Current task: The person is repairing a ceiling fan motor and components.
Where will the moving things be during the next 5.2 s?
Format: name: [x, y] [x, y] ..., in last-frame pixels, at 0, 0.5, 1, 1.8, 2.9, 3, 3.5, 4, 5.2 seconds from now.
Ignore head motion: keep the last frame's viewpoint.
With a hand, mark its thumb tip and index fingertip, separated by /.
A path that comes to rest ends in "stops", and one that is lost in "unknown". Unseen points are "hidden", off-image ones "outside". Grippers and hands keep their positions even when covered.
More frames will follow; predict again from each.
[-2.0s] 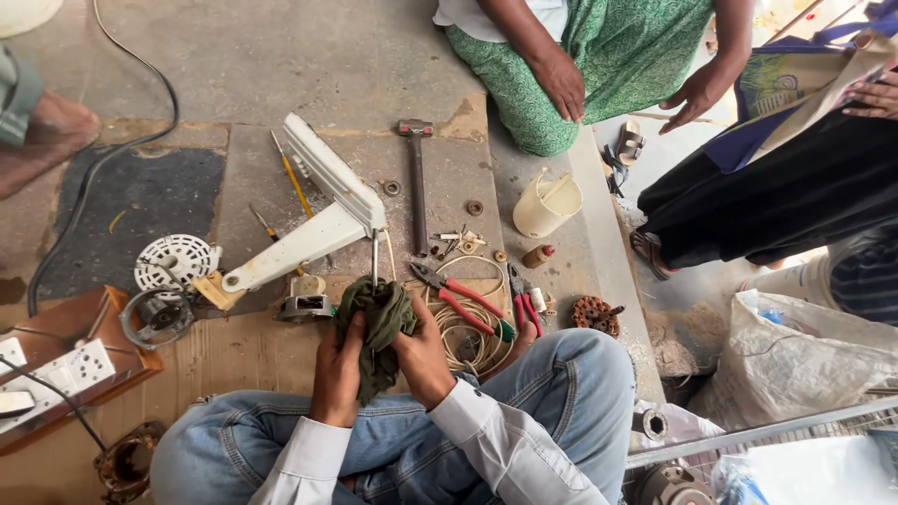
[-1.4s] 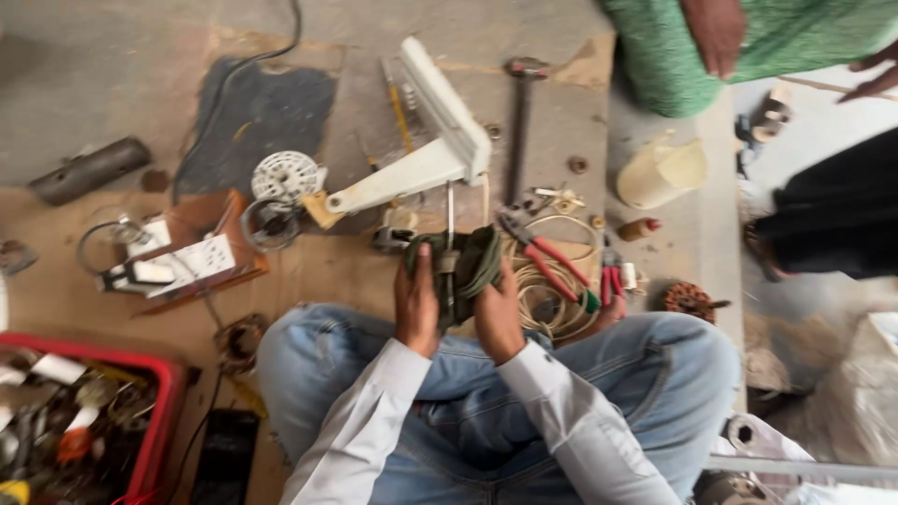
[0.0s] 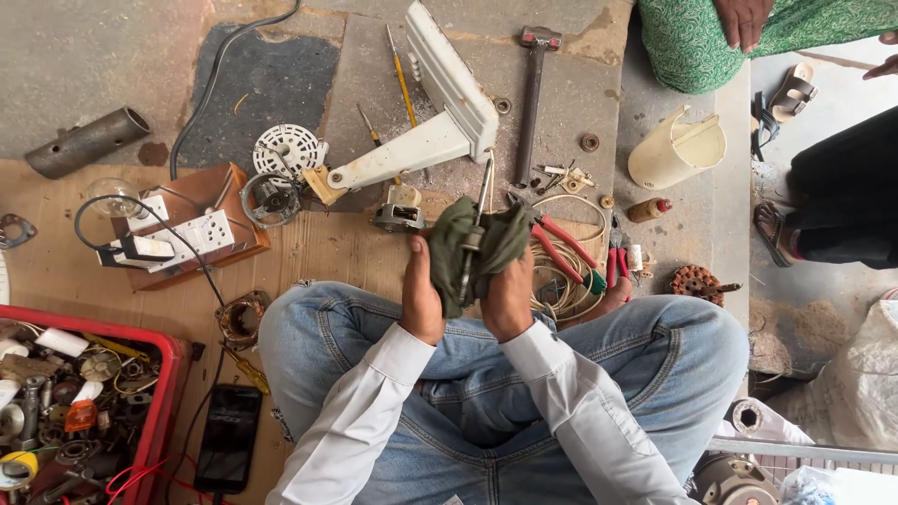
metal fan rotor with shaft: [474, 238] [461, 228] [451, 228] [448, 237] [439, 237] [437, 245] [434, 232] [447, 210] [472, 208]
left hand: [418, 238]/[449, 223] [443, 231]/[456, 223] [441, 232]/[450, 219] [457, 252]/[446, 231] [425, 244]/[424, 224] [421, 244]/[426, 224] [421, 225]/[449, 220] [441, 246]/[434, 227] [442, 236]/[442, 231]
right hand: [493, 236]/[492, 216] [473, 242]/[479, 215] [478, 236]/[489, 214] [471, 247]/[472, 226] [456, 251]/[454, 228] [461, 245]/[458, 226] [489, 256]/[507, 209] [470, 251]/[483, 216] [465, 245]/[466, 223]

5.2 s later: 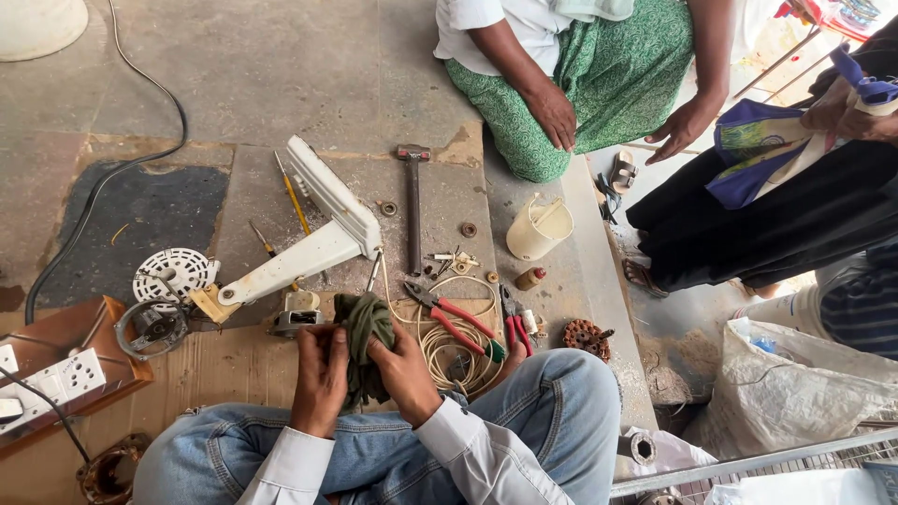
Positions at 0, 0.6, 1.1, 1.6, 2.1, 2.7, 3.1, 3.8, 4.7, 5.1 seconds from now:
metal fan rotor with shaft: [365, 300] [348, 331] [362, 299] [341, 330] [346, 330] [363, 318] [358, 323] [320, 321] [328, 338] [321, 318]
dark green cloth rag: [365, 341] [371, 342] [365, 340] [367, 344] [372, 344] [366, 346] [370, 345] [360, 346] [362, 359] [358, 347]
left hand: [340, 334]/[340, 329] [337, 331]/[336, 326] [345, 337]/[341, 327] [331, 330]/[331, 327] [331, 328]/[339, 328] [345, 331]/[353, 324] [353, 333]/[347, 302] [317, 319]/[333, 313] [318, 318]/[338, 306] [318, 322]/[327, 303]
right hand: [364, 338]/[362, 315] [379, 339]/[368, 324] [367, 346]/[365, 318] [370, 344]/[363, 323] [374, 341]/[369, 317] [371, 343]/[365, 316] [373, 338]/[367, 317] [480, 267]/[493, 264] [385, 297]/[386, 291] [372, 305]/[356, 306]

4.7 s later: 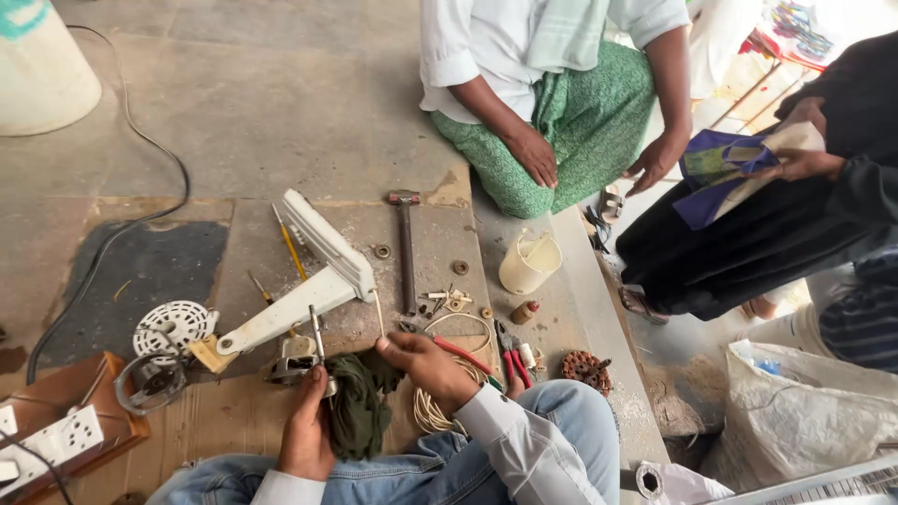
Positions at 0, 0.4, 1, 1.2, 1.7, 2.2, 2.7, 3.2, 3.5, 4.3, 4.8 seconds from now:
metal fan rotor with shaft: [326, 379] [318, 358] [326, 355] [336, 353] [319, 352] [319, 355] [325, 350] [329, 360] [339, 356] [339, 363] [347, 367]
dark green cloth rag: [359, 398] [355, 386] [368, 365] [356, 387] [354, 368] [356, 370] [353, 376] [355, 379] [357, 381] [362, 382] [366, 380]
left hand: [315, 359]/[335, 347] [316, 363]/[325, 343] [304, 362]/[320, 331] [321, 365]/[320, 331] [325, 367]/[304, 338] [328, 371]/[305, 346] [333, 374]/[309, 343] [339, 375]/[312, 345] [346, 378]/[320, 344] [350, 382]/[325, 342] [353, 386]/[328, 340]
right hand: [381, 335]/[382, 329] [367, 343]/[352, 345] [382, 323]/[373, 317] [355, 348]/[342, 327] [361, 345]/[351, 328] [373, 338]/[363, 324] [357, 360]/[351, 349] [364, 354]/[349, 343] [357, 362]/[343, 347] [363, 352]/[347, 354] [366, 343]/[357, 349]

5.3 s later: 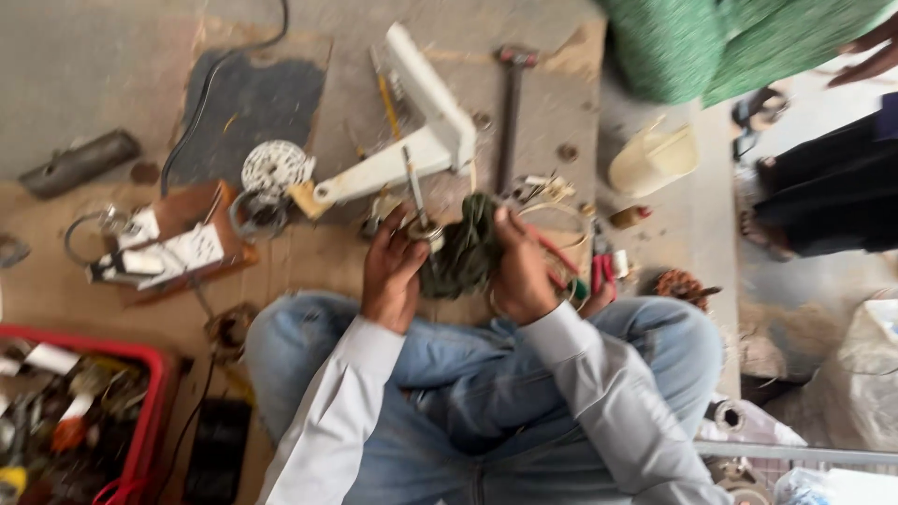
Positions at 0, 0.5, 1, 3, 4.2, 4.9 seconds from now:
metal fan rotor with shaft: [425, 234] [432, 237] [399, 221] [388, 223] [370, 226] [368, 232]
dark green cloth rag: [463, 252] [456, 254] [460, 272] [504, 256] [514, 200] [500, 261]
left hand: [422, 247]/[403, 204] [434, 257]/[414, 210] [381, 236]/[386, 204] [364, 234]/[370, 212] [353, 240]/[357, 211] [354, 241]/[359, 215]
right hand: [495, 206]/[471, 203] [445, 238]/[446, 235] [457, 275]/[466, 261] [638, 418]/[601, 377] [543, 199]/[553, 195] [449, 377]/[365, 289]

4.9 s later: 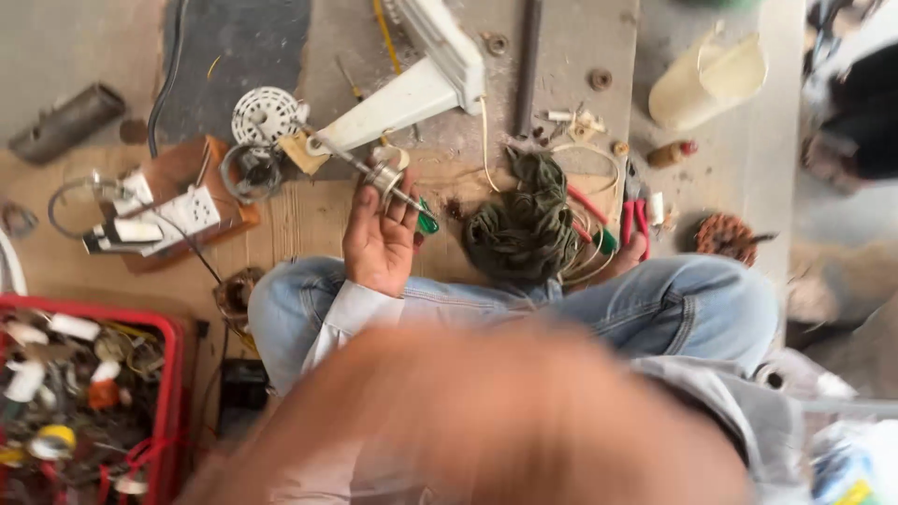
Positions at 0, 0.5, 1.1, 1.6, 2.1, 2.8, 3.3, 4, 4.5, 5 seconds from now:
metal fan rotor with shaft: [384, 177] [426, 163] [451, 177] [404, 155] [407, 155] [401, 149] [411, 179] [378, 164] [392, 165] [391, 144]
dark green cloth rag: [522, 224] [522, 224] [522, 224] [522, 224] [522, 224] [522, 224] [560, 226] [422, 261] outside outside
small screwdriver with translucent yellow handle: [268, 334] [268, 334] [268, 334] [268, 334] [268, 334] [268, 334] [268, 334] [268, 334] [268, 334] [298, 321]
left hand: [368, 188]/[374, 156] [407, 180]/[425, 155] [413, 187]/[422, 162] [387, 174]/[386, 140] [378, 171]/[379, 139] [371, 157]/[393, 145] [388, 186]/[402, 165] [372, 176]/[360, 151] [386, 167]/[379, 137] [383, 158]/[382, 130]

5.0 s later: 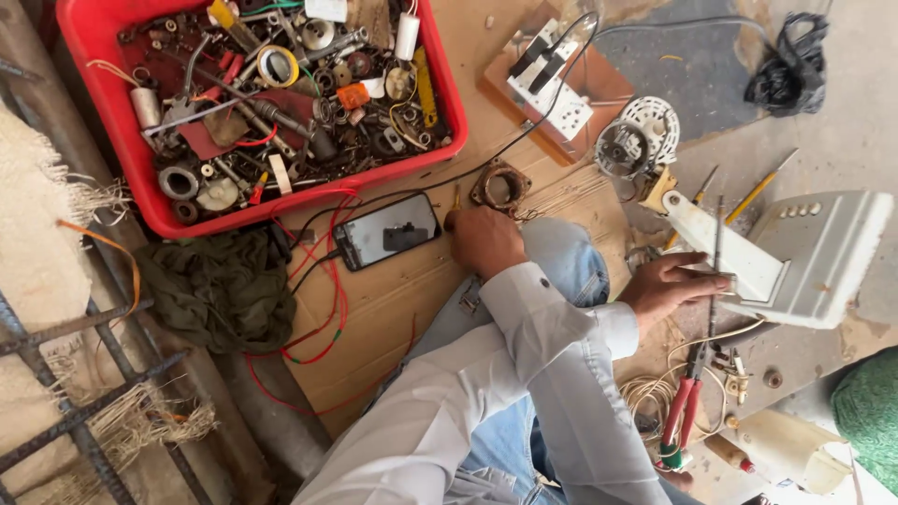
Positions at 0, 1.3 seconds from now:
metal fan rotor with shaft: [716, 281] [747, 335]
small screwdriver with translucent yellow handle: [453, 213] [740, 395]
left hand: [715, 284]/[710, 261] [746, 337]/[751, 314]
right hand: [459, 238]/[449, 225] [812, 449]/[801, 428]

